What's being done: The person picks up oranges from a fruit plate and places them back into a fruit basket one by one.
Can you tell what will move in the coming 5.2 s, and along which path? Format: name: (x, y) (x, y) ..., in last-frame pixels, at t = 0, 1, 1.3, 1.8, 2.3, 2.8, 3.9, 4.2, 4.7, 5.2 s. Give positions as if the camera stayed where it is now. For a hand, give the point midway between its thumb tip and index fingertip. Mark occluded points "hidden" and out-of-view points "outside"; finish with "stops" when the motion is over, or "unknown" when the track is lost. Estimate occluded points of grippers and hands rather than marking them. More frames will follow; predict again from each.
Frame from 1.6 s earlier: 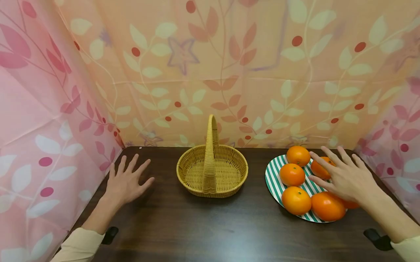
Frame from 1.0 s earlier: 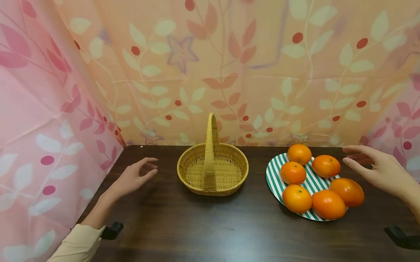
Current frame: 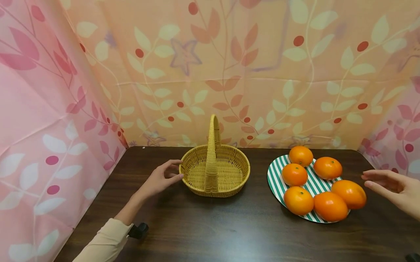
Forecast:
large oval orange: (349, 194) (349, 194) (349, 194) (359, 185) (349, 170) (331, 161) (285, 151) (269, 153) (250, 157) (236, 163)
right hand: (368, 179) (357, 191) (354, 193) (364, 182) (355, 169) (336, 158) (289, 150) (272, 151) (252, 156) (238, 163)

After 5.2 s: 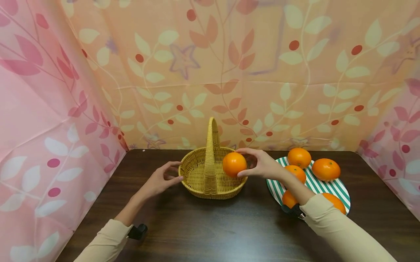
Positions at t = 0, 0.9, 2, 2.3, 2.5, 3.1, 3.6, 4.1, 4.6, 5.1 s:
large oval orange: (234, 164) (231, 172) (202, 176) stops
large oval orange: (334, 205) (334, 205) (334, 205) (334, 205) (334, 205) (334, 205) (334, 205) (329, 208) (330, 205) (332, 193)
right hand: (237, 164) (232, 171) (283, 160) (294, 163) (300, 165) (320, 176) (329, 191) (329, 199) (330, 202) (333, 190)

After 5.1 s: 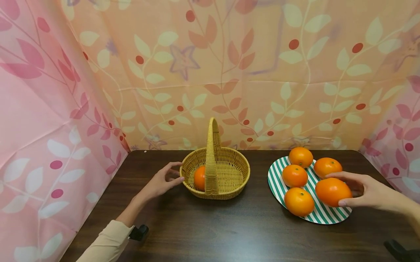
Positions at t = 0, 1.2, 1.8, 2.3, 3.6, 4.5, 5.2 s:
large oval orange: (333, 192) (300, 166) (283, 160) (262, 160) (235, 172) (227, 180) (227, 180)
right hand: (335, 190) (302, 165) (285, 159) (262, 159) (233, 171) (275, 162) (296, 171)

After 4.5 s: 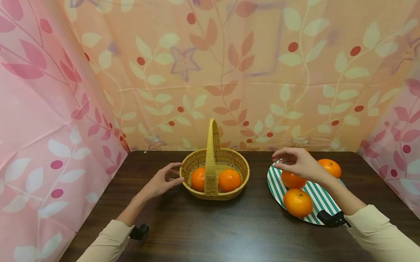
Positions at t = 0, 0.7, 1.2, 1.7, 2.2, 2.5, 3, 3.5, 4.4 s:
yellowish orange with green stem: (298, 203) (298, 203) (298, 203) (298, 203) (298, 203) (297, 202) (299, 195) (293, 185) (277, 173)
right hand: (274, 163) (295, 172) (303, 184) (307, 195) (303, 202) (301, 203) (303, 196) (299, 187) (283, 173)

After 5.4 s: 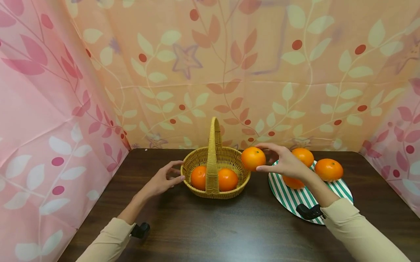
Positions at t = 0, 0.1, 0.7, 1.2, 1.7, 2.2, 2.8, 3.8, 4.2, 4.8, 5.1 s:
yellowish orange with green stem: (253, 159) (251, 159) (238, 158) (234, 159) (228, 162) stops
small orange with green stem: (295, 180) (295, 180) (295, 180) (295, 180) (295, 180) (295, 180) (295, 180) (295, 177) (295, 175) (289, 167) (284, 164)
right hand: (257, 158) (254, 158) (240, 157) (236, 159) (242, 157) (262, 156) (290, 158) (296, 175) (296, 174) (290, 166) (285, 163)

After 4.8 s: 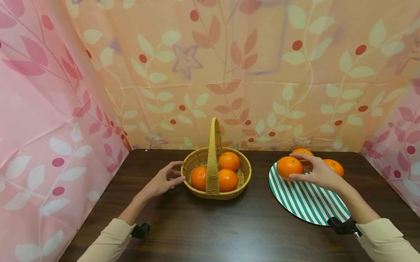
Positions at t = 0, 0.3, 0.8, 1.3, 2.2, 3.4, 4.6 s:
small orange with green stem: (289, 168) (285, 165) (274, 160) (265, 157) (244, 159) (233, 166) (233, 166)
right hand: (291, 167) (285, 163) (275, 158) (266, 155) (244, 157) (272, 163) (326, 160)

